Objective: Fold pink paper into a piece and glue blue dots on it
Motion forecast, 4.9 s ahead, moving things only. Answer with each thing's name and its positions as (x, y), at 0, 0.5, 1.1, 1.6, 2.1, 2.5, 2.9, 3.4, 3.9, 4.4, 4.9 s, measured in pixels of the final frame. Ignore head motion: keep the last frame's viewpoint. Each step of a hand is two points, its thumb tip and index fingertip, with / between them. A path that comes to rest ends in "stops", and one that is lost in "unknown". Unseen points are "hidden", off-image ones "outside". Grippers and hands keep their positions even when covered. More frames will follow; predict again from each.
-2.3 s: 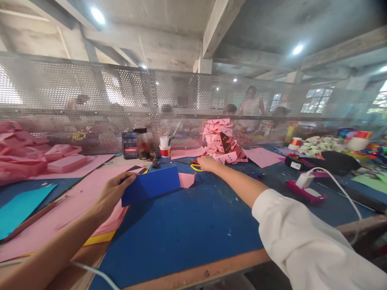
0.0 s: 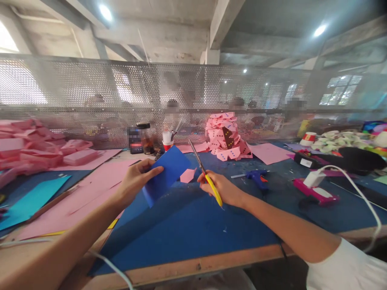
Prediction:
blue paper sheet: (164, 174) (163, 171) (173, 209) (169, 217) (166, 208) (165, 208) (165, 207) (165, 209) stops
yellow and red handled scissors: (205, 175) (206, 180) (213, 169) (208, 179) (210, 181) (212, 181) (212, 181) (211, 184) stops
left hand: (164, 168)/(161, 169) (160, 166)/(159, 166) (185, 191)/(183, 186) (181, 180)/(182, 182) (173, 175)/(176, 174) (173, 176)/(175, 176) (173, 175)/(175, 175) (175, 178)/(177, 178) stops
right hand: (201, 186)/(200, 184) (205, 186)/(211, 188) (202, 179)/(207, 181) (207, 191)/(209, 188) (214, 189)/(218, 187) (213, 189)/(219, 188) (213, 189)/(219, 188) (211, 191)/(219, 191) stops

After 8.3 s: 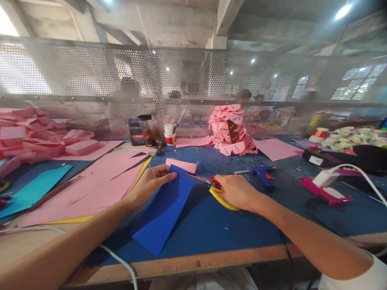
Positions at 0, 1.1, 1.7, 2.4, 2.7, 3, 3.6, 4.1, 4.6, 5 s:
blue paper sheet: (164, 209) (163, 210) (163, 210) (164, 210) (164, 211) (165, 214) (165, 214) (164, 214) (164, 216) (166, 220)
left hand: (178, 174)/(177, 177) (179, 175)/(175, 179) (179, 175)/(176, 179) (179, 175)/(176, 180) (179, 175)/(176, 180) (181, 178)/(178, 182) (182, 178)/(178, 181) (182, 178)/(177, 183) (180, 176)/(174, 184) (182, 179)/(176, 186)

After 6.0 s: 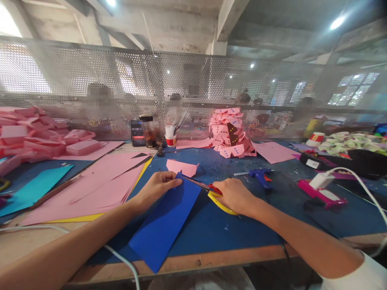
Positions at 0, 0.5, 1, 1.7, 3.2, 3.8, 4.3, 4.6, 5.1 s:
blue paper sheet: (166, 220) (166, 220) (165, 222) (156, 220) (165, 218) stops
yellow and red handled scissors: (209, 188) (209, 188) (210, 188) (211, 180) (215, 170) stops
thin blue paper strip: hidden hidden hidden hidden (201, 178) (203, 187) (198, 193) (200, 190) (203, 183)
left hand: (184, 180)/(179, 187) (184, 181)/(181, 187) (184, 182)/(179, 188) (173, 182)/(172, 178) (205, 183)/(202, 186) (202, 187)/(203, 190) (202, 187)/(205, 189) (202, 187)/(204, 189) (202, 187)/(202, 186)
right hand: (209, 194)/(218, 194) (210, 193)/(219, 194) (210, 193)/(220, 194) (211, 185)/(216, 185) (207, 178)/(211, 184) (211, 176)/(214, 181) stops

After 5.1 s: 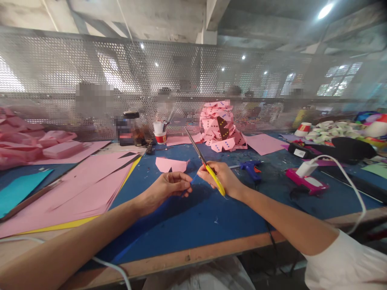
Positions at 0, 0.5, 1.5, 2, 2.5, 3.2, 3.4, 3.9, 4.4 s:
yellow and red handled scissors: (205, 164) (203, 167) (203, 170) (204, 173) stops
thin blue paper strip: (192, 180) (192, 181) (177, 184) (171, 176) stops
left hand: (191, 184)/(192, 182) (192, 184)/(191, 187) (185, 174)/(184, 174) (178, 168)/(177, 166) (177, 167)/(177, 166) (177, 167)/(176, 168) stops
right hand: (200, 173)/(202, 178) (197, 177)/(202, 180) (204, 179)/(206, 177) (204, 179)/(210, 177) stops

